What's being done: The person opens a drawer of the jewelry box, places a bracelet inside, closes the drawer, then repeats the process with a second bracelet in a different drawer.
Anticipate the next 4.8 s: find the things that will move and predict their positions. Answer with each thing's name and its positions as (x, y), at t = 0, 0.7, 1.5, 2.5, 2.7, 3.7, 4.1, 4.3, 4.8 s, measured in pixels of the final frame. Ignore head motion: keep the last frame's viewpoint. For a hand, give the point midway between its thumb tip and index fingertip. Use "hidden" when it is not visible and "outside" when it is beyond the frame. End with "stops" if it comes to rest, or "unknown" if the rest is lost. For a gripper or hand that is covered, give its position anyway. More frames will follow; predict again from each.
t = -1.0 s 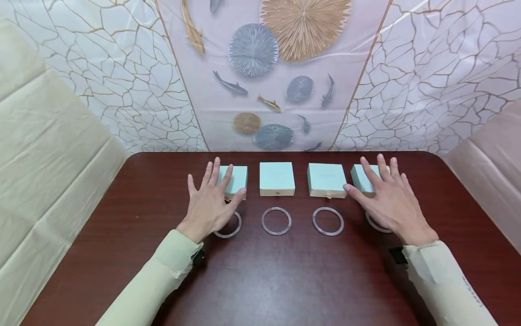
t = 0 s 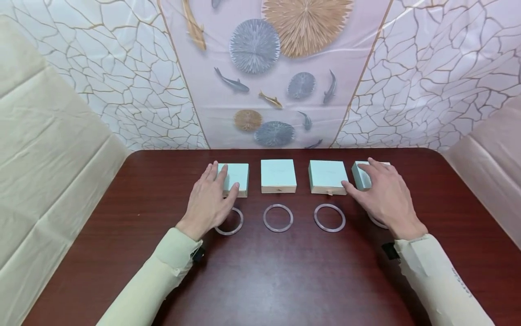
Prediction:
left hand: (238, 174) (229, 179) (226, 175) (221, 171) (219, 169) (217, 164) (218, 165) stops
right hand: (355, 174) (351, 177) (337, 176) (322, 177) (318, 176) (308, 176) (302, 176) (300, 176) (294, 174)

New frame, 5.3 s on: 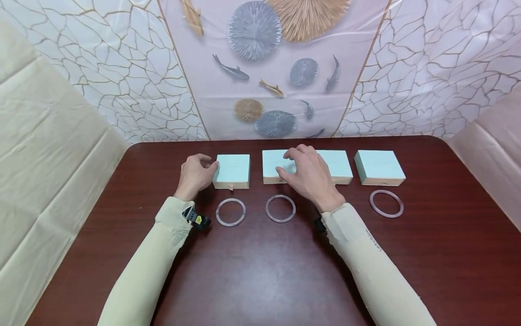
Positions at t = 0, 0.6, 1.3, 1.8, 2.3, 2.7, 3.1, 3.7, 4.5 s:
right hand: (287, 164) (279, 164) (268, 166) (264, 167) (253, 169) (249, 170) (245, 171) (241, 179) (238, 189)

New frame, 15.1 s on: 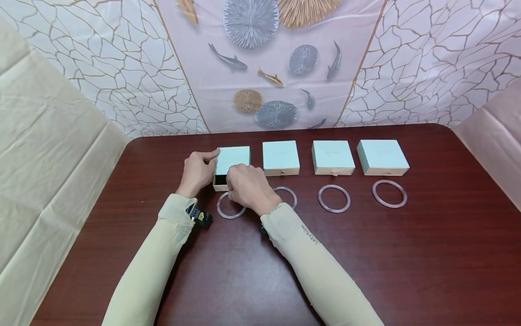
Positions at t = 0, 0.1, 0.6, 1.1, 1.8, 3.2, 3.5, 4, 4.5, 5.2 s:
right hand: (241, 192) (241, 192) (241, 193) (241, 193) (242, 194) (242, 198) (242, 198) (242, 199) stops

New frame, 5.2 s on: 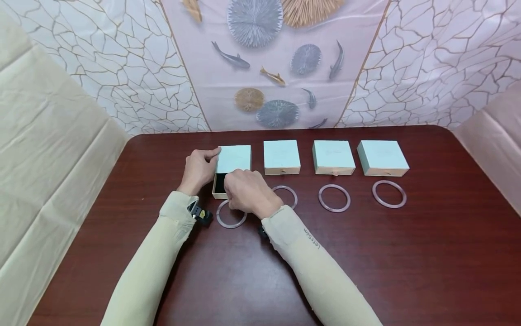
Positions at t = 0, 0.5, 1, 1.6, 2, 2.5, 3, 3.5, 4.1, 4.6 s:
right hand: (241, 201) (242, 198) (244, 202) (242, 210) (238, 222) (244, 229) (246, 227) (245, 227) (247, 230) (247, 231)

